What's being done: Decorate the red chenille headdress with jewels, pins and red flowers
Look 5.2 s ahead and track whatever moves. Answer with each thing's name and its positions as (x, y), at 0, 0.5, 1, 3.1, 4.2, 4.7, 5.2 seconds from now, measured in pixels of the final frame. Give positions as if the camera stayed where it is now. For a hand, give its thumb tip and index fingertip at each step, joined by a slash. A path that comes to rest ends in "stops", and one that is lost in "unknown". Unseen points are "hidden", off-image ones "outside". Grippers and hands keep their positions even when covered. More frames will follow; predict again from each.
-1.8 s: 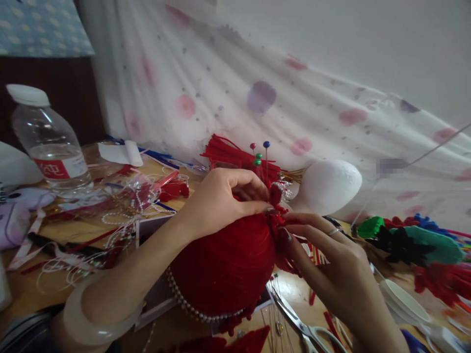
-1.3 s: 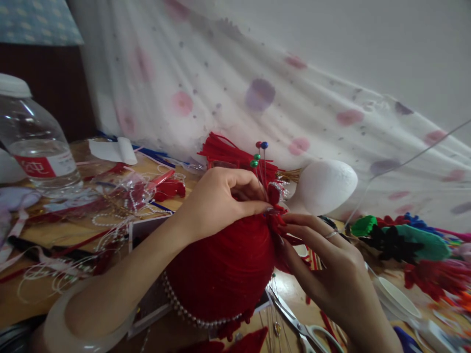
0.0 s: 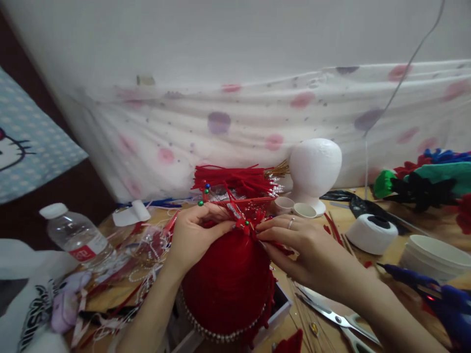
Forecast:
red chenille headdress: (227, 275) (237, 278) (234, 278) (238, 268) (229, 279) stops
left hand: (233, 223)/(228, 220) (237, 226)/(225, 224) (235, 227)/(224, 222) (257, 300)/(240, 337) (112, 204)/(121, 209) (153, 209)/(164, 200) (216, 223)/(222, 218)
right hand: (265, 242)/(253, 245) (271, 239)/(264, 248) (255, 234)/(249, 239) stops

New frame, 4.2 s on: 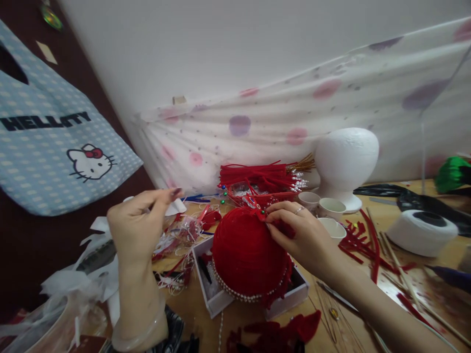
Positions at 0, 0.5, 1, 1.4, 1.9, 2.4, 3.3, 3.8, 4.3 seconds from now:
red chenille headdress: (249, 253) (249, 254) (249, 253) (250, 252) (243, 255) (235, 259) (237, 259) (243, 258) (251, 253)
left hand: (170, 193)/(175, 196) (193, 197)/(200, 191) (237, 209)/(242, 206) (242, 205)/(242, 203) (247, 202)/(244, 201) (243, 206)/(239, 203) (244, 209)/(239, 204) (243, 211)/(241, 202) (229, 200)/(227, 191)
right hand: (272, 221)/(266, 226) (271, 221)/(266, 226) (271, 223)/(267, 226) (269, 226)/(264, 225) (248, 214)/(243, 209) (243, 207)/(231, 210) (235, 206)/(231, 208) (261, 193)/(254, 189) (267, 212)/(262, 214)

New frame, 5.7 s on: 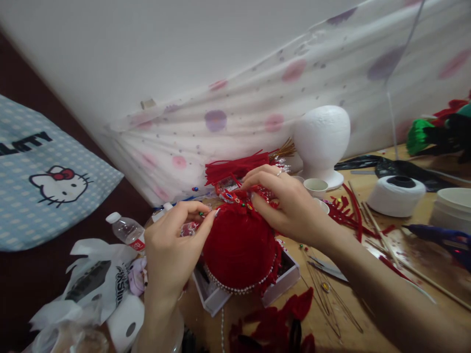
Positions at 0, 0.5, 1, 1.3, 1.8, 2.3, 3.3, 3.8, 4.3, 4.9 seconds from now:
red chenille headdress: (241, 245) (242, 244) (241, 244) (240, 243) (237, 247) (233, 251) stops
left hand: (209, 211)/(207, 212) (208, 211)/(192, 194) (177, 198)/(180, 205) (216, 213)/(214, 212) (227, 214)/(230, 213) (234, 209)/(238, 209) (234, 209)/(238, 211) (235, 209)/(239, 211) (232, 211)/(235, 213) (233, 212)/(236, 214)
right hand: (254, 195)/(243, 194) (268, 192)/(258, 192) (269, 193)/(263, 195) (270, 192)/(265, 196) (272, 197)/(270, 198) (257, 220)/(249, 216) (249, 221)/(250, 226) (262, 202)/(269, 204) unknown

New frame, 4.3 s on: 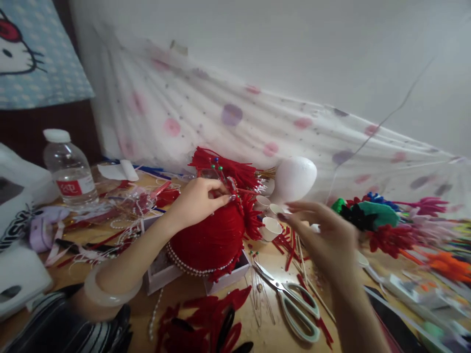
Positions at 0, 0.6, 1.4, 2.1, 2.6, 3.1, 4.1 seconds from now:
red chenille headdress: (210, 235) (212, 234) (225, 232) (221, 231) (222, 228) (243, 211) (222, 243)
left hand: (229, 197)/(229, 200) (230, 198)/(229, 201) (214, 226)/(196, 246) (199, 288)/(202, 283) (198, 265)/(204, 271) (191, 245)/(201, 225) (189, 219)/(188, 215)

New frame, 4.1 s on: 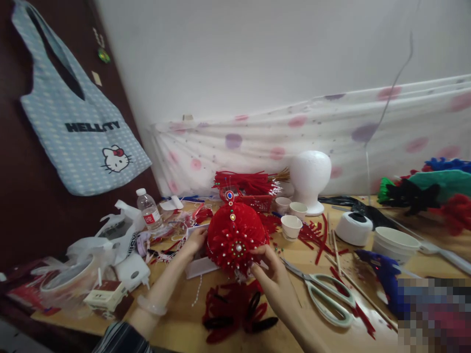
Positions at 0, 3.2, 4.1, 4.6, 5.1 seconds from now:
long ball-head pin: hidden (319, 254) (322, 253) (297, 238) (275, 196)
right hand: (251, 265)/(252, 257) (336, 259)/(332, 257) (335, 257)/(329, 262) (285, 248)/(288, 269) (274, 193)/(277, 202)

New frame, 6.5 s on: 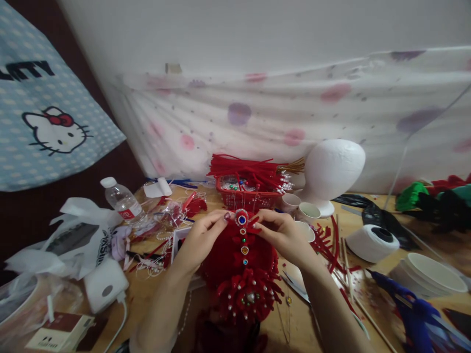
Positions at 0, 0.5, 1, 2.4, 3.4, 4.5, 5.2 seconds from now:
long ball-head pin: (255, 208) (253, 206) (266, 207) (243, 195) stops
left hand: (230, 215)/(238, 215) (241, 218)/(239, 220) (237, 220)/(235, 214) (237, 216)/(235, 212) (244, 222)/(239, 219) (239, 229)/(237, 221) (237, 230)/(237, 221)
right hand: (249, 224)/(250, 232) (250, 222)/(247, 231) (270, 209)/(267, 219) (249, 197)/(250, 202) (261, 187)/(249, 199) (247, 221)/(251, 232) (248, 211)/(252, 219)

